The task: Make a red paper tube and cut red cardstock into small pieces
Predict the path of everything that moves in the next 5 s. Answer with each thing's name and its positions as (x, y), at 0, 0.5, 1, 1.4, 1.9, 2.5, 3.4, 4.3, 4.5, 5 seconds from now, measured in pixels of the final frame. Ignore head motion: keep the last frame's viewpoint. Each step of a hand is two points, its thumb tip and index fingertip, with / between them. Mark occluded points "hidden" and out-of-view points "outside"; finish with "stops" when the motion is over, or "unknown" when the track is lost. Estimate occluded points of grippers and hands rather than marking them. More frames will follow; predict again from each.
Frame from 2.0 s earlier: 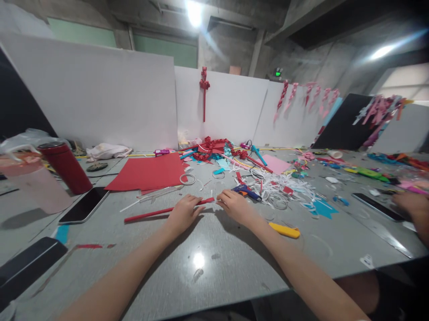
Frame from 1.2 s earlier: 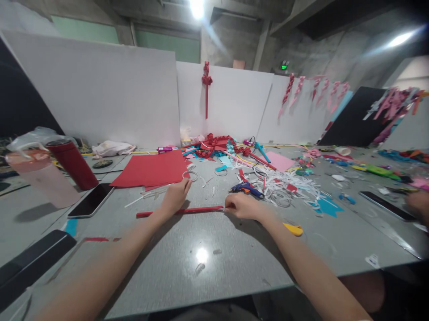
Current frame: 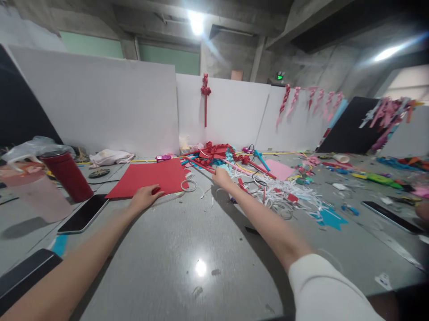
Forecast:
red paper tube: (202, 170) (193, 175) stops
white tape backing strip: (214, 182) (208, 197) stops
left hand: (164, 192)/(162, 188) (165, 195)/(162, 197) (107, 206)/(91, 208) (105, 209)/(84, 209) (106, 208)/(79, 207) (106, 207)/(74, 207) (151, 194)/(148, 186) unknown
right hand: (216, 174)/(216, 174) (196, 215)/(198, 217) (189, 249)/(191, 250) (187, 253)/(191, 254) stops

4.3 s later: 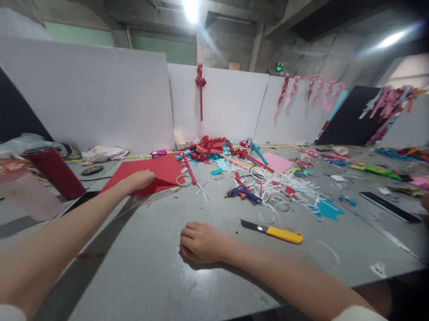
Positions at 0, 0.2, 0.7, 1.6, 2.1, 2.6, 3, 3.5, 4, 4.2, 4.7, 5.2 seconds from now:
red cardstock sheet: (146, 174) (146, 173) (151, 172) (203, 208) (199, 241) (182, 251) (145, 266) stops
white tape backing strip: (204, 192) (204, 192) (204, 192) (204, 192) (204, 192) (204, 192) (204, 192) (204, 192) (201, 190) (205, 190) (208, 181) hidden
right hand: (180, 250)/(185, 247) (180, 249)/(185, 247) (181, 250)/(184, 247) (230, 183)/(215, 187) unknown

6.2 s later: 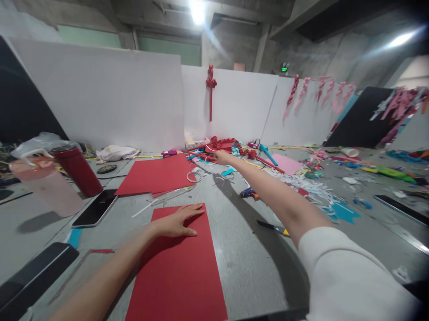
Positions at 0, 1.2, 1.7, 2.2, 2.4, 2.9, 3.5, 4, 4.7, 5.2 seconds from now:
red paper tube: hidden (181, 189) (161, 191) stops
red cardstock sheet: (179, 257) (179, 257) (179, 257) (212, 243) (211, 251) (228, 266) (223, 233) (226, 243) (225, 237) (224, 245)
white tape backing strip: hidden (224, 180) (221, 169) (221, 179) stops
left hand: (197, 236)/(205, 211) (204, 187)/(201, 189) (191, 182)/(191, 182) (177, 181)/(182, 172) (180, 180)/(184, 169) (227, 246)/(231, 232) (213, 259)/(218, 253) (207, 235)/(205, 231) (201, 229)/(210, 224) (201, 232)/(210, 237)

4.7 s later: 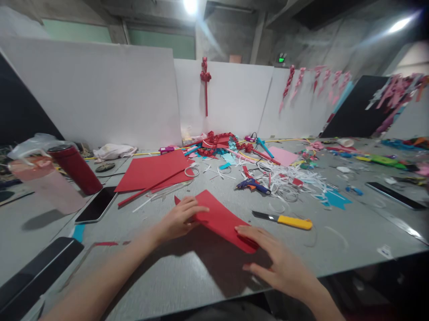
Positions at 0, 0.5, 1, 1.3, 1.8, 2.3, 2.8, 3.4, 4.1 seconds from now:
red cardstock sheet: (218, 223) (218, 230) (216, 240) (217, 238) (220, 234) (221, 237) (222, 239) (219, 228) (223, 216)
left hand: (199, 220)/(208, 214) (199, 223)/(208, 227) (192, 229)/(204, 233) (195, 227)/(206, 223) (203, 210)/(208, 205) (211, 234)/(217, 219) (212, 241)/(217, 217) (217, 206)/(215, 209) (205, 200)/(210, 202)
right hand: (248, 261)/(239, 234) (248, 267)/(231, 255) (254, 259)/(246, 262) (244, 233)/(247, 247) (243, 227)/(250, 239) (243, 225)/(248, 225) (240, 230)/(241, 220) (225, 202)/(230, 200) (236, 184)/(231, 185)

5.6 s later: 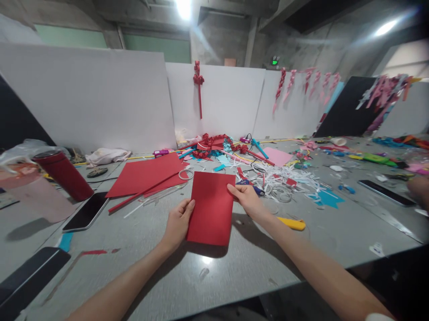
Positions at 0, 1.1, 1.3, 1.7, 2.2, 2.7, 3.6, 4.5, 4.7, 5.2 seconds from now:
red cardstock sheet: (211, 208) (210, 196) (211, 195) (208, 191) (209, 184) (207, 184) (208, 181) (205, 218) (208, 222) (214, 238)
left hand: (196, 202)/(200, 207) (197, 201)/(201, 205) (197, 200)/(199, 207) (195, 199)/(199, 203) (197, 201)/(201, 207) (195, 199)/(197, 205) (193, 199)/(192, 207) (190, 196)/(193, 202) (193, 198)/(195, 204) (204, 207)/(207, 212)

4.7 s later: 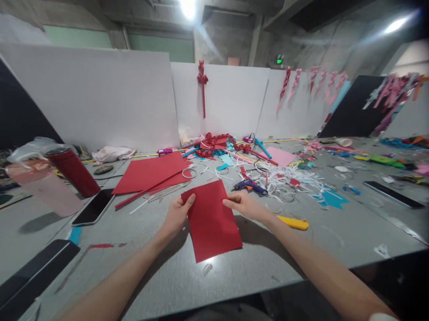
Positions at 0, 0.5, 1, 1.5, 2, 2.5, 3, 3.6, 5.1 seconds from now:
red cardstock sheet: (212, 219) (218, 235) (218, 233) (214, 226) (214, 220) (212, 213) (211, 204) (211, 197) (203, 182)
left hand: (197, 195)/(199, 201) (208, 205)/(211, 210) (207, 203)/(209, 206) (203, 200)/(205, 203) (199, 197)/(202, 199) (198, 196)/(198, 203) (196, 195)/(197, 199) (196, 195)/(197, 198) (190, 193)/(190, 193)
right hand: (222, 203)/(224, 212) (220, 201)/(217, 204) (223, 194)/(223, 201) (225, 191)/(225, 197) (222, 198)/(218, 202) (225, 192)/(227, 204) (225, 191)/(230, 203) (224, 192)/(229, 204) (219, 201)/(221, 208)

